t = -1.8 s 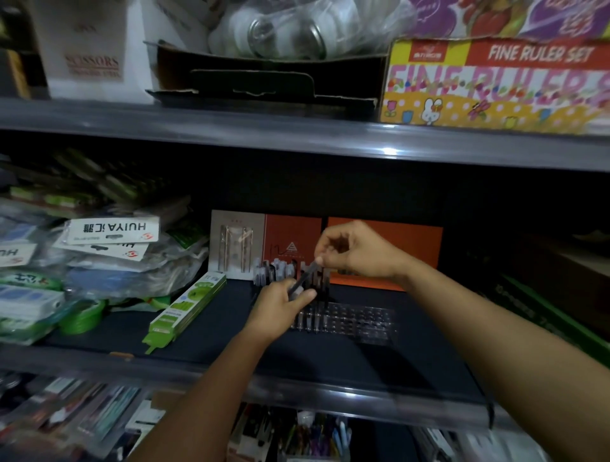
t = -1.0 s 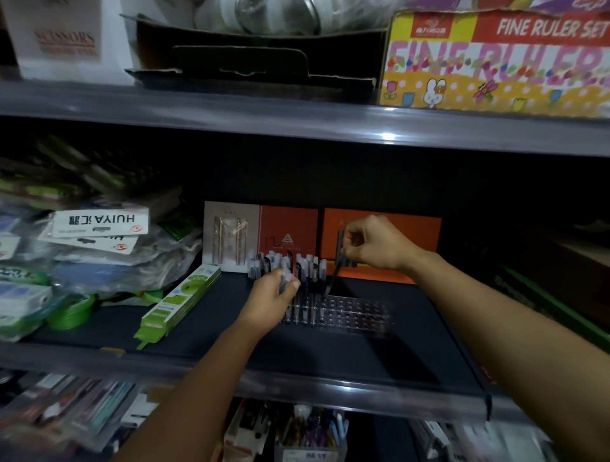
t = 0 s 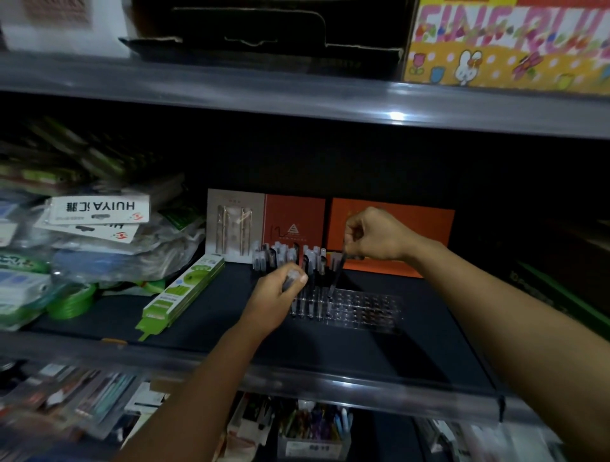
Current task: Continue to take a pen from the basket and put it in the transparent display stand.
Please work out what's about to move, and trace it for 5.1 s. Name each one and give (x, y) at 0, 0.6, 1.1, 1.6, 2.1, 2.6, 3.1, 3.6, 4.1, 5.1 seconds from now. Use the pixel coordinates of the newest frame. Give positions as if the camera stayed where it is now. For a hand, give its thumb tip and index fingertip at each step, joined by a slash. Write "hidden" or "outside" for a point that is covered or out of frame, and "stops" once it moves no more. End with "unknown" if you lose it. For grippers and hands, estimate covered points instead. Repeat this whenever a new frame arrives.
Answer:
bunch of black gel pens: (291, 278) (287, 281) (291, 283) (293, 284) (293, 285) (300, 282) (315, 274) (311, 278) (318, 277) (316, 276)
black gel pen: hidden hidden hidden hidden hidden hidden (320, 269) (362, 252) (355, 264) (342, 274)
left hand: (305, 274)/(304, 283) (296, 278)/(297, 285) (301, 280)/(302, 285) (304, 282)/(304, 292) (305, 284)/(304, 296) (312, 280)/(308, 291) (334, 276)/(326, 281) (320, 286)/(321, 288) (321, 277)/(330, 280) (323, 281)/(329, 283)
right hand: (346, 250)/(351, 250) (347, 250)/(351, 249) (340, 262)/(337, 259) (329, 260)/(339, 261) (337, 262)/(338, 263) (313, 269)/(317, 265) (324, 264)/(326, 260) (381, 218)/(378, 213) (372, 241)/(365, 238) (341, 250)/(336, 243)

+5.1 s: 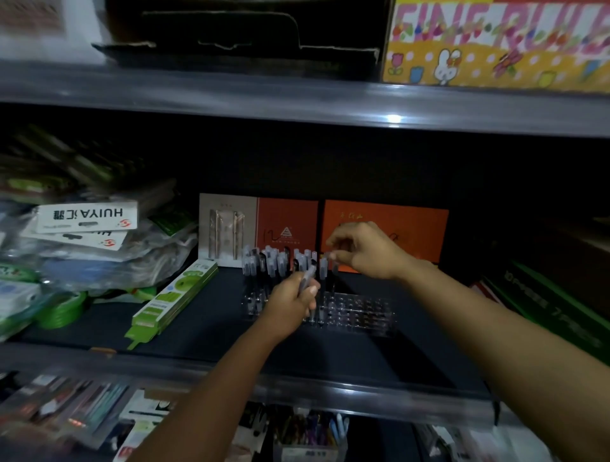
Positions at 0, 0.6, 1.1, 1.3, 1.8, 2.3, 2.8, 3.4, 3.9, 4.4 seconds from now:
black gel pen: hidden (329, 264) (356, 263) (344, 270) (335, 277) (334, 282) hidden hidden hidden hidden
black gel pen: hidden hidden hidden hidden (297, 287) (300, 283) (320, 282) (344, 278) (332, 286) (331, 287)
left hand: (313, 285)/(319, 287) (319, 283)/(326, 285) (310, 284)/(303, 291) (305, 283)/(304, 289) (302, 292)/(300, 302) (305, 287)/(307, 295) (327, 291)/(326, 295) (293, 300)/(301, 299) (284, 303)/(292, 310) (281, 300)/(287, 304)
right hand: (330, 253)/(325, 247) (346, 234)/(340, 235) (373, 232)/(368, 234) (358, 241)/(354, 242) (342, 261)/(340, 260) (330, 264)/(334, 261) (330, 256)/(334, 259) (353, 245)/(357, 249) (334, 265)/(339, 262) (323, 261)/(330, 255)

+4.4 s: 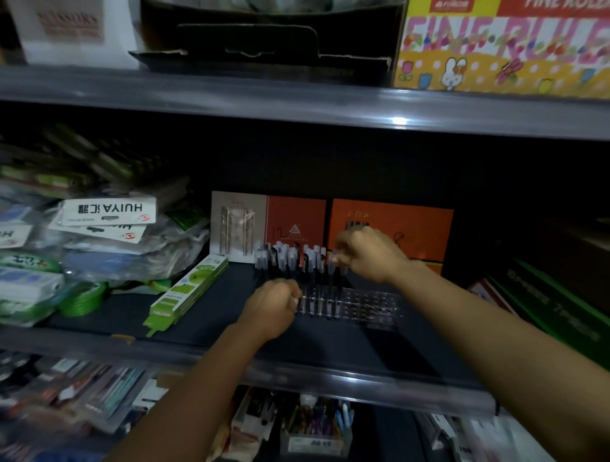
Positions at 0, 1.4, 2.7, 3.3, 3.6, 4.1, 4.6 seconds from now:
left hand: (292, 293)/(298, 297) outside outside outside outside outside outside
right hand: (333, 256)/(340, 250) outside outside outside outside outside outside

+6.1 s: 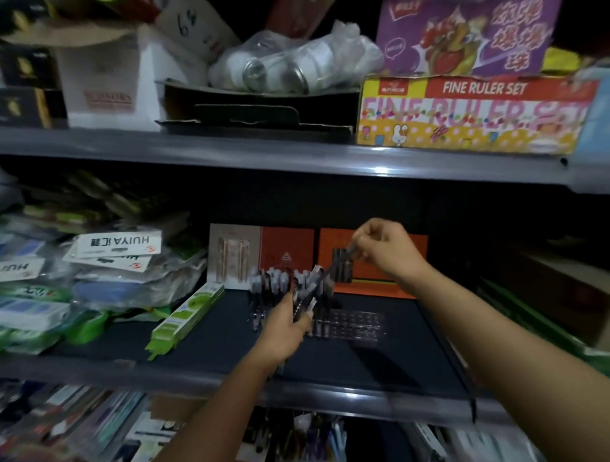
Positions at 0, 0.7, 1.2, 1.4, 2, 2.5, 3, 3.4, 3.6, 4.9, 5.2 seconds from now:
bunch of black gel pens: (302, 300) (303, 293) (308, 291) (311, 291) (312, 288) (313, 290) (315, 290) (305, 297) (301, 297) (310, 291) (309, 291)
black gel pen: (338, 265) (346, 283) (342, 284) (343, 286) hidden hidden hidden hidden hidden hidden hidden
black gel pen: hidden hidden hidden hidden hidden (320, 273) (321, 274) (337, 269) (347, 279) (338, 288) (336, 293)
left hand: (310, 307)/(302, 293) (314, 297)/(309, 296) (318, 297)/(318, 295) (321, 297)/(322, 294) (322, 296)/(324, 294) (320, 296)/(321, 292) (321, 296)/(323, 291) (308, 303)/(309, 297) (305, 302)/(304, 296) (314, 299)/(316, 295) (313, 299)/(315, 295)
right hand: (355, 236)/(356, 243) (355, 255)/(353, 248) (349, 262)/(345, 258) (350, 264)/(345, 263) (340, 272)/(335, 272) (323, 262)/(336, 270) (328, 267)/(336, 261) (352, 239)/(357, 234) (359, 249)/(363, 246) (340, 260)/(340, 257) (340, 272)/(338, 271)

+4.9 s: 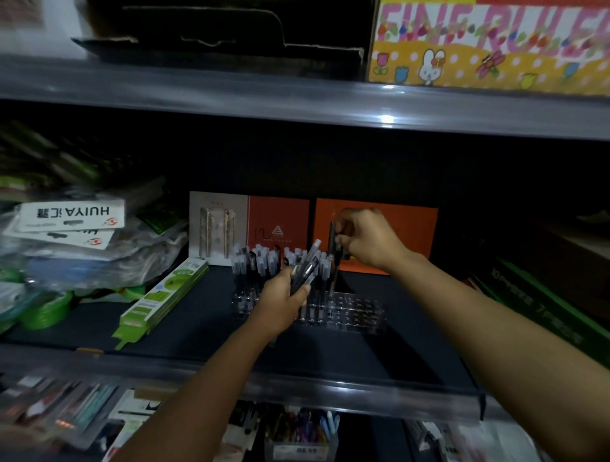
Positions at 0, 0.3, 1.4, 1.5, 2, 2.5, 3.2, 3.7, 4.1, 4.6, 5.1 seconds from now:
bunch of black gel pens: (302, 273) (301, 273) (299, 282) (296, 284) (305, 279) (308, 281) (304, 282) (318, 283) (315, 280) (318, 277) (317, 274)
black gel pen: hidden hidden (334, 248) (346, 245) (341, 271) (341, 273) (335, 282) hidden hidden hidden hidden
black gel pen: hidden hidden hidden hidden hidden hidden hidden (326, 275) (346, 250) (355, 263) (346, 273)
left hand: (307, 282)/(309, 278) (306, 283)/(307, 277) (303, 292)/(303, 291) (300, 293)/(299, 290) (310, 287)/(310, 285) (312, 287)/(312, 286) (310, 287)/(312, 286) (330, 286)/(332, 278) (321, 285)/(322, 285) (324, 279)/(324, 280) (324, 279)/(321, 284)
right hand: (338, 237)/(338, 234) (338, 251)/(336, 250) (362, 217)/(357, 220) (373, 214)/(368, 217) (364, 247)/(348, 249) (358, 249)/(346, 251) (341, 266)/(335, 266) (332, 268)/(329, 266) (375, 216)/(372, 220) (370, 232)/(364, 234) (356, 248)/(349, 252)

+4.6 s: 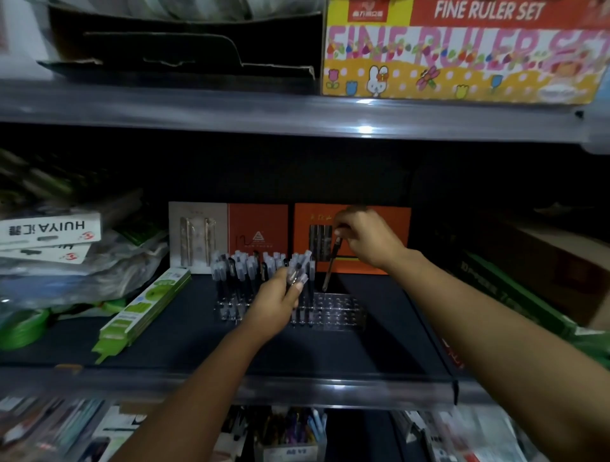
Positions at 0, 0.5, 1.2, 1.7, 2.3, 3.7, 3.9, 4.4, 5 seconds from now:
bunch of black gel pens: (295, 279) (295, 276) (296, 280) (302, 279) (294, 279) (294, 277) (298, 275) (282, 273) (283, 279)
black gel pen: (331, 264) (323, 274) hidden hidden hidden hidden hidden hidden hidden
black gel pen: hidden hidden (304, 268) (317, 262) (330, 265) hidden hidden hidden hidden
black gel pen: hidden hidden hidden hidden hidden (304, 275) (310, 273) (330, 259) (326, 276)
left hand: (301, 280)/(301, 282) (301, 281)/(300, 285) (302, 282)/(305, 285) (313, 281)/(315, 283) (299, 285)/(300, 286) (305, 280)/(309, 281) (309, 279)/(314, 280) (288, 272)/(286, 275) (288, 284)/(286, 290)
right hand: (344, 233)/(338, 236) (332, 250)/(326, 254) (311, 252)/(304, 248) (332, 235)/(332, 242) (341, 229)/(342, 234) (306, 266)/(306, 266) (313, 262)/(315, 261) (349, 227)/(346, 230) (341, 252)/(333, 255)

